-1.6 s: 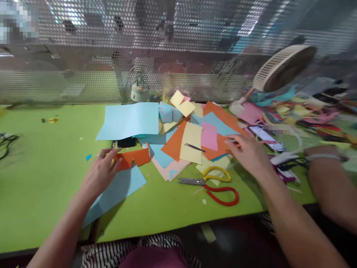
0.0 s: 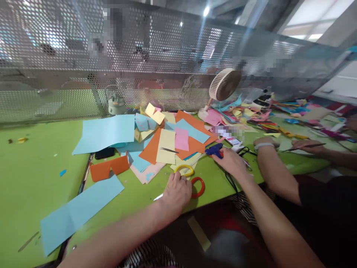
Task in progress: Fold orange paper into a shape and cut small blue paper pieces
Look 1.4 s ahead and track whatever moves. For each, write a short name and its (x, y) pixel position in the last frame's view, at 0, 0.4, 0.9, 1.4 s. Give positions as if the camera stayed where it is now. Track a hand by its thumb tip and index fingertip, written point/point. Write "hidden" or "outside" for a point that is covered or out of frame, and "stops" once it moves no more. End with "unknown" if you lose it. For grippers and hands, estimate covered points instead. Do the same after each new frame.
blue hot glue gun: (215, 151) (218, 128) (146, 159) (118, 161)
scissors with red and yellow handles: (183, 183) (183, 193) (163, 182) (163, 182)
left hand: (187, 187)/(186, 187) (186, 198)/(184, 197) (107, 174)/(111, 176) (96, 164)/(97, 162)
right hand: (212, 154)/(217, 153) (211, 134)/(214, 131) (143, 157)/(141, 162) (113, 162)/(113, 168)

